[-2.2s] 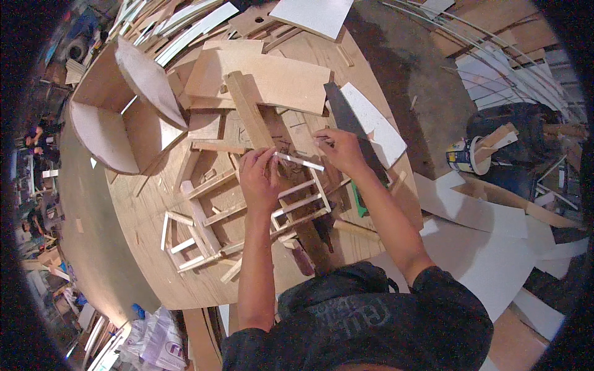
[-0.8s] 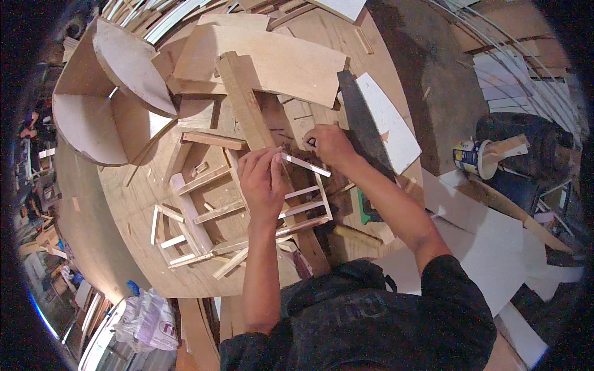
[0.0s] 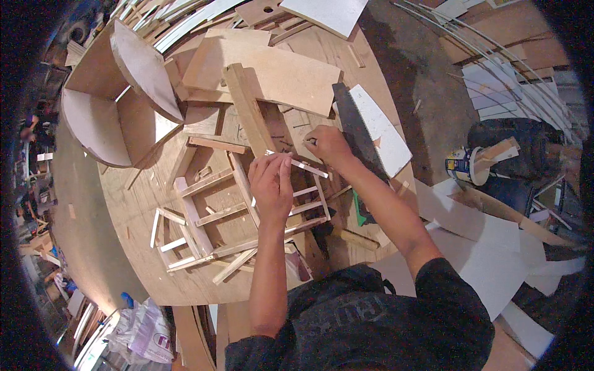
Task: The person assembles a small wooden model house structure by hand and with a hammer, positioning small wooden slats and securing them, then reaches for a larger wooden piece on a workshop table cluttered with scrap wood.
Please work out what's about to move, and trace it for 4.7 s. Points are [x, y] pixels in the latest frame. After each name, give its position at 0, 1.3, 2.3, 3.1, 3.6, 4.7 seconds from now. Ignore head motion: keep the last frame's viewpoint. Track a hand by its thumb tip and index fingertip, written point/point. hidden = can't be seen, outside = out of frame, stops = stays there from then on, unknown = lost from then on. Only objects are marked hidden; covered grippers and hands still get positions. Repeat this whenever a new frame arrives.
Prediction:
small wooden house frame with white edges: [304, 192] [292, 194] stops
left hand: [286, 162]/[287, 157] [281, 235]/[279, 225] [282, 230]/[284, 227] [282, 231]/[283, 226] [278, 231]/[277, 227] [277, 234]/[274, 232]
right hand: [310, 143]/[311, 139] [301, 224]/[307, 218] [294, 228]/[297, 223] [294, 229]/[295, 227] [291, 230]/[291, 229] [286, 236]/[283, 234]

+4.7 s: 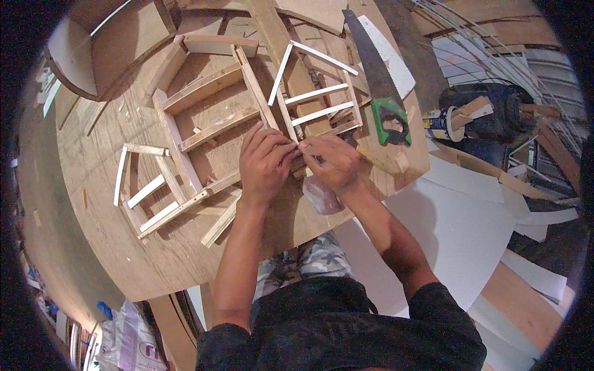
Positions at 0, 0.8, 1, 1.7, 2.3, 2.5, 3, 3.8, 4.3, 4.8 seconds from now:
claw hammer with wooden handle: [367, 153] [367, 153] [354, 158] [340, 169] [338, 165] [333, 164] [335, 163] [332, 165] [350, 163] [344, 164]
right hand: [307, 152]/[304, 148] [350, 151]/[353, 136] [359, 163]/[363, 146] [327, 188]/[330, 176] [319, 178]/[324, 157] [322, 180]/[323, 173] [321, 179]/[323, 165] [321, 179]/[319, 168] [338, 179]/[333, 174] [330, 182]/[325, 178]

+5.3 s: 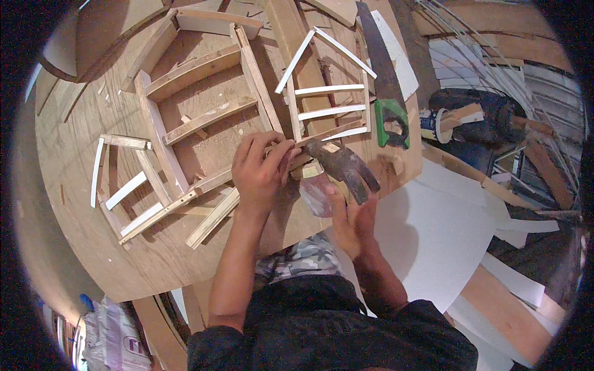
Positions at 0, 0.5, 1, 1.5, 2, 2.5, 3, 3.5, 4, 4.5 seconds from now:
claw hammer with wooden handle: [343, 170] [337, 165] [358, 174] [335, 172] [334, 170] [358, 168] [381, 131] [382, 128] [383, 128] [392, 122]
right hand: [329, 186]/[331, 173] [320, 185]/[323, 176] [336, 195]/[340, 182] [321, 194]/[321, 184] [319, 190]/[319, 181] [340, 186]/[340, 179] [354, 145]/[370, 141] [358, 136]/[371, 129] [360, 141]/[375, 132] [374, 134]/[377, 129]

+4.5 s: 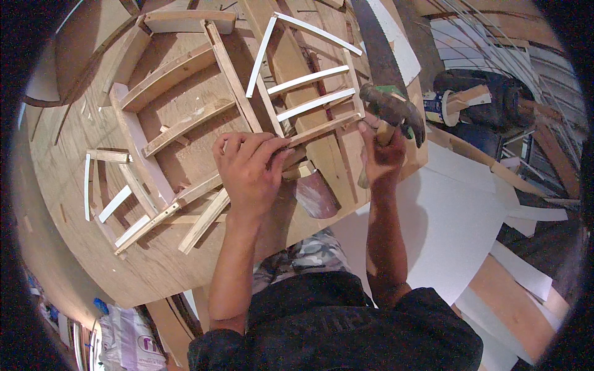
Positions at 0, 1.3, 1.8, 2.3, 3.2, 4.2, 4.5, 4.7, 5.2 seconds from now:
claw hammer with wooden handle: [392, 111] [391, 109] [389, 109] [386, 112] [382, 112] [376, 109] [376, 109] [377, 110] [407, 133]
left hand: [288, 151]/[282, 142] [282, 156]/[285, 145] [283, 158]/[285, 148] [285, 156]/[285, 148] [285, 158]/[284, 151] [282, 159]/[285, 148] stops
right hand: [371, 125]/[375, 118] [360, 123]/[371, 122] [358, 126]/[370, 124] [362, 118]/[363, 119] [354, 127]/[359, 125] [359, 124]/[358, 122] [361, 124]/[358, 124] [359, 123]/[360, 121] [407, 150]/[400, 139]

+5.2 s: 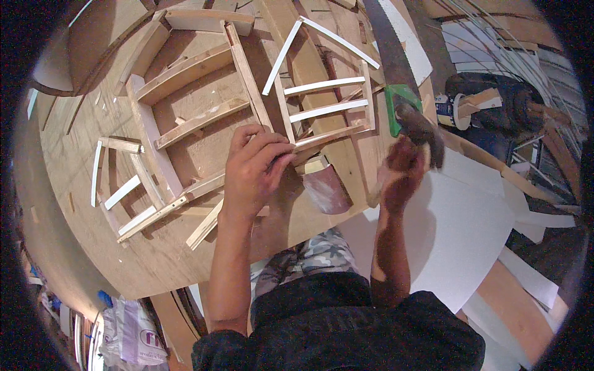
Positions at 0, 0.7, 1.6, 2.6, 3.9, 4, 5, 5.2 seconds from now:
claw hammer with wooden handle: [418, 132] [341, 187] [392, 164] [399, 118] [393, 191] [388, 195] [278, 217] [291, 219]
large wooden house frame with attached annex: [181, 117] [181, 119] [178, 120] [180, 116] [137, 217] [138, 226] [124, 265] [124, 274]
left hand: [287, 157]/[287, 146] [285, 158]/[284, 147] [288, 156]/[285, 118] [288, 156]/[284, 152] [220, 232]/[153, 208] [214, 231]/[144, 207] [169, 215]/[137, 191] [187, 223]/[156, 203]
right hand: [418, 149]/[410, 138] [314, 206]/[322, 178] [354, 169]/[372, 159] [365, 128]/[381, 126] [374, 208]/[366, 205] [372, 213]/[361, 212] [302, 205]/[264, 235] [309, 204]/[273, 238]

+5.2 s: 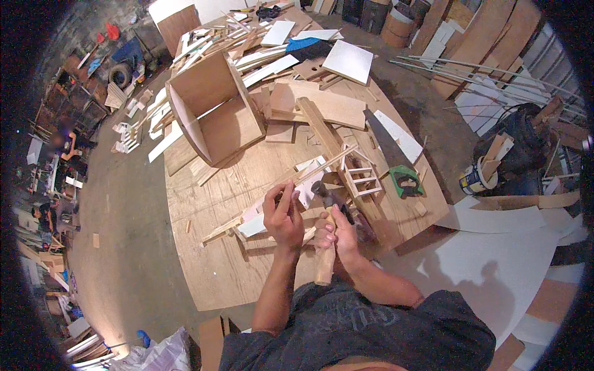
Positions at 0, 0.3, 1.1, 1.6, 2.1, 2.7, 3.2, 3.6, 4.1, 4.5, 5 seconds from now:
claw hammer with wooden handle: [329, 208] [327, 212] [340, 224] [372, 223] [414, 232] [373, 208] [367, 211] [368, 213] [363, 207] [361, 207] [371, 208]
large wooden house frame with attached annex: [264, 210] [266, 214] [281, 209] [302, 214] stops
left hand: [295, 195]/[292, 182] [299, 201]/[296, 186] [308, 213]/[309, 197] [341, 224]/[341, 212] [362, 232]/[363, 223] stops
right hand: [336, 203]/[322, 215] [333, 209]/[321, 220] [346, 216]/[338, 228] [371, 220]/[365, 231] [408, 238]/[414, 231] [388, 223]/[383, 204] [384, 223]/[374, 206] [384, 221]/[375, 208] [372, 211]/[373, 210] [367, 204]/[369, 205] [377, 204]/[377, 200]

